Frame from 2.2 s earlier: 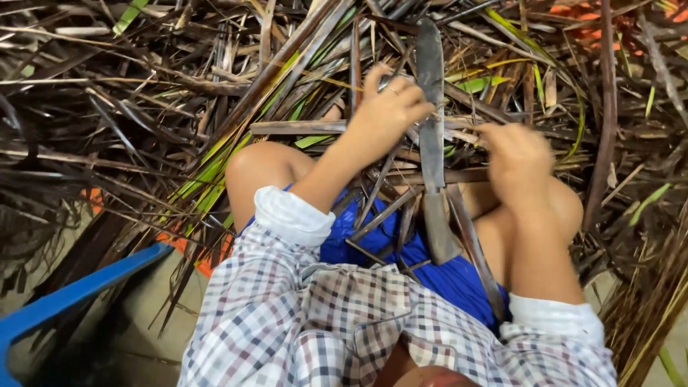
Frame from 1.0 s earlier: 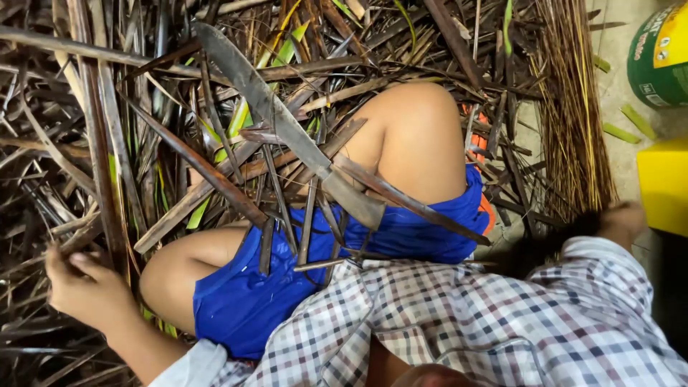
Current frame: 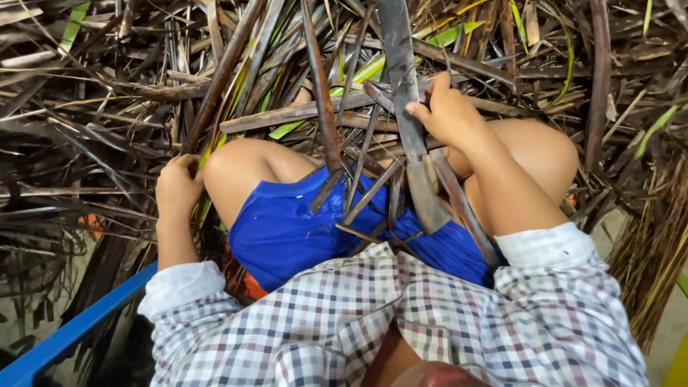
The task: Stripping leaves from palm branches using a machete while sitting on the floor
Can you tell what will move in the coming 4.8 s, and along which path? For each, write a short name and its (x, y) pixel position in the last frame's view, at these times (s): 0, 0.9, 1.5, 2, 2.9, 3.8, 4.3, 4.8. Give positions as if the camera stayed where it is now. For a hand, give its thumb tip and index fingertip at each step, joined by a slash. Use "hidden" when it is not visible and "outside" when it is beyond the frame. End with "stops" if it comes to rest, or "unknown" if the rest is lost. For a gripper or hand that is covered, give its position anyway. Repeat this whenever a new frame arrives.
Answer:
machete: (406, 108) (385, 95) (464, 59) (339, 84) (357, 90) (350, 96) (444, 70) (508, 44)
green-based palm leaflet: hidden (163, 39) (348, 1) (404, 29) (432, 52) (446, 60) (447, 61) (428, 61)
left hand: (205, 167)/(198, 163) (159, 120)/(179, 122) (343, 52)/(352, 42) (364, 85)/(369, 76) (367, 104)/(381, 94) (375, 111)/(383, 130) (365, 111)/(368, 132) (299, 134)/(302, 141)
right hand: (403, 110)/(431, 95) (384, 119)/(388, 111) (460, 86)/(463, 80) (394, 142)/(382, 140) (402, 141)/(387, 137) (395, 153)/(385, 99) (449, 104)/(465, 43) (510, 37)/outside

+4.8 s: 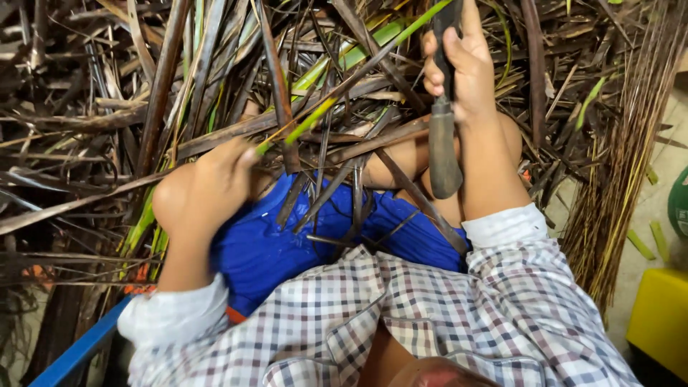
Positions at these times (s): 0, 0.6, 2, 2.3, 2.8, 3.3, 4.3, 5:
machete: (446, 38) (471, 23) (341, 74) (384, 62) (379, 57) (462, 33) (459, 37) (438, 49)
green-based palm leaflet: (371, 62) (280, 50) (382, 52) (382, 59) (397, 40) (370, 55) (379, 78) (365, 79)
left hand: (249, 152)/(255, 158) (51, 216)/(64, 216) (321, 116)/(327, 107) (323, 114)/(328, 104) (308, 118)/(314, 112) (241, 145)/(244, 141) (326, 146)/(317, 113) (292, 114)/(304, 111)
right hand: (446, 31)/outside (476, 15)/outside (374, 127)/(366, 60) (395, 108)/(396, 42) (395, 114)/(388, 41) (467, 51)/outside (458, 68)/outside (442, 84)/(448, 3)

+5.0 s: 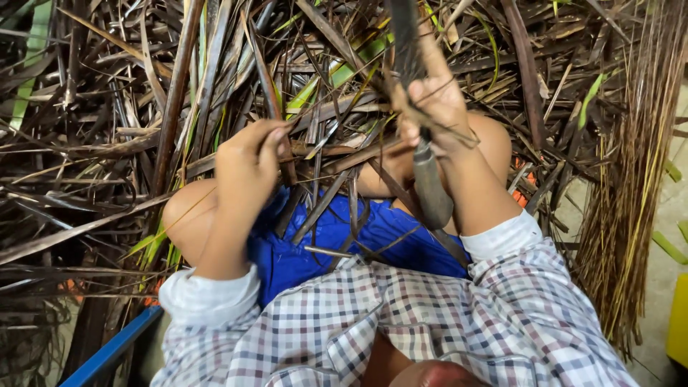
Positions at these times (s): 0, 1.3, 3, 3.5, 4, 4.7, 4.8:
machete: (409, 62) (376, 69) (410, 60) (374, 78) (382, 80) (395, 83) (376, 90)
green-based palm leaflet: (344, 95) (307, 102) (203, 110) (296, 89) (372, 81) (397, 58) (403, 61)
left hand: (278, 132)/(289, 128) (251, 135)/(253, 128) (107, 149)/(115, 136) (222, 105)/(212, 114) (315, 128)/(322, 108) (267, 159)/(273, 148) (278, 155)/(285, 145)
right hand: (412, 94)/(417, 20) (413, 131)/(380, 63) (406, 86)/(410, 41) (385, 122)/(375, 73) (389, 121)/(390, 60) (398, 117)/(400, 44) (385, 133)/(383, 52)

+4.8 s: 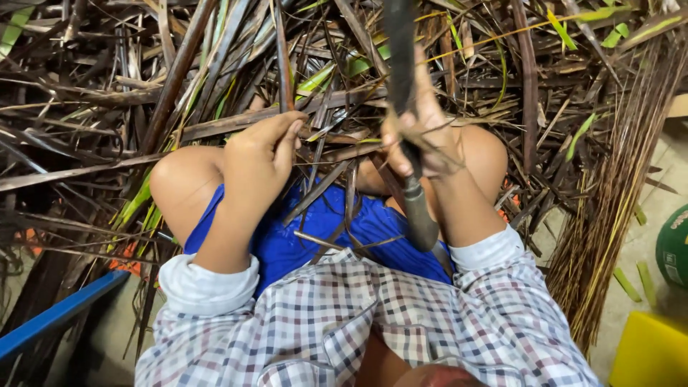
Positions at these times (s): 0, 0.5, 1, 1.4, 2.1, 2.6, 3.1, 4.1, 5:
machete: (402, 81) (324, 106) (411, 88) (310, 111) (409, 88) (378, 91) (424, 82) (432, 85) (378, 95)
green-based palm leaflet: (435, 56) (415, 55) (411, 59) (407, 60) (404, 64) (406, 63) (395, 69) (389, 73) (406, 69)
left hand: (294, 127)/(303, 118) (308, 125)/(319, 136) (297, 131)/(305, 125) (304, 134)/(314, 140) (287, 134)/(301, 132) (282, 142)/(297, 139) (280, 137)/(280, 123) (292, 131)/(304, 135) (336, 118)/(344, 120)
right hand: (405, 123)/(414, 46) (348, 168)/(347, 91) (411, 123)/(422, 49) (348, 180)/(344, 104) (408, 126)/(429, 49) (388, 146)/(395, 64) (420, 125)/(446, 44) (426, 112)/(452, 41) (389, 149)/(395, 82)

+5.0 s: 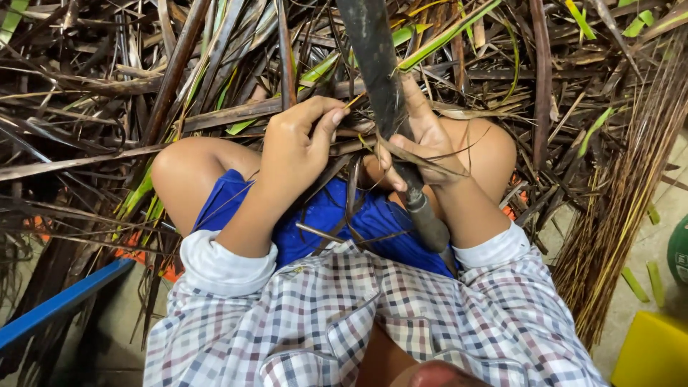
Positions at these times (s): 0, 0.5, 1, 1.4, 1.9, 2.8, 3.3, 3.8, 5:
machete: (384, 86) (336, 97) (385, 91) (322, 103) (385, 84) (381, 106) (381, 106) (381, 106) (378, 97)
green-based palm leaflet: (414, 58) (395, 60) (334, 57) (337, 69) (294, 87) (461, 118) hidden hidden hidden
left hand: (340, 110)/(348, 112) (322, 109)/(335, 106) (280, 115)/(293, 119) (280, 127)/(291, 134) (257, 134)/(265, 134) (253, 153)/(264, 140) (165, 76)/(174, 100) (197, 94)/(179, 86) (175, 82)/(167, 82)
right hand: (394, 142)/(401, 73) (368, 164)/(361, 92) (393, 130)/(384, 98) (357, 156)/(344, 122) (383, 102)/(393, 61) (590, 157)/(578, 129) unknown

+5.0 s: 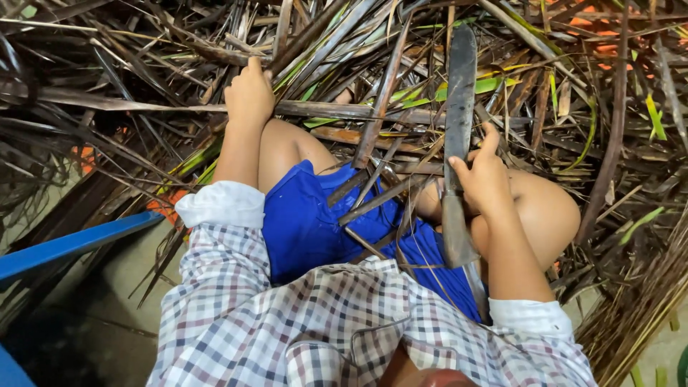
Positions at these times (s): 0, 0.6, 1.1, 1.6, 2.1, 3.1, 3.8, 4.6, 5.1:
machete: (457, 144) (467, 143) (461, 141) (461, 143) (490, 130) (479, 132) (472, 133) (468, 136) (475, 113)
brown palm leaflet: (306, 30) (311, 37) (314, 36) (314, 49) (315, 39) (317, 38) (298, 24) (451, 52) (449, 74)
left hand: (268, 74)/(260, 71) (286, 78)/(269, 70) (271, 84)/(261, 83) (264, 93)/(263, 96) (267, 93)/(267, 82) (225, 142)/(226, 129) (221, 117)/(219, 115) (357, 124)/(365, 117) (404, 127)/(411, 122)
right hand: (453, 159)/(487, 124) (470, 154)/(472, 138) (455, 153)/(466, 142) (456, 160)/(470, 150) (479, 148)/(497, 138) (470, 152)/(484, 142) (464, 154)/(479, 143) (461, 153)/(474, 143) (459, 159)/(480, 128)

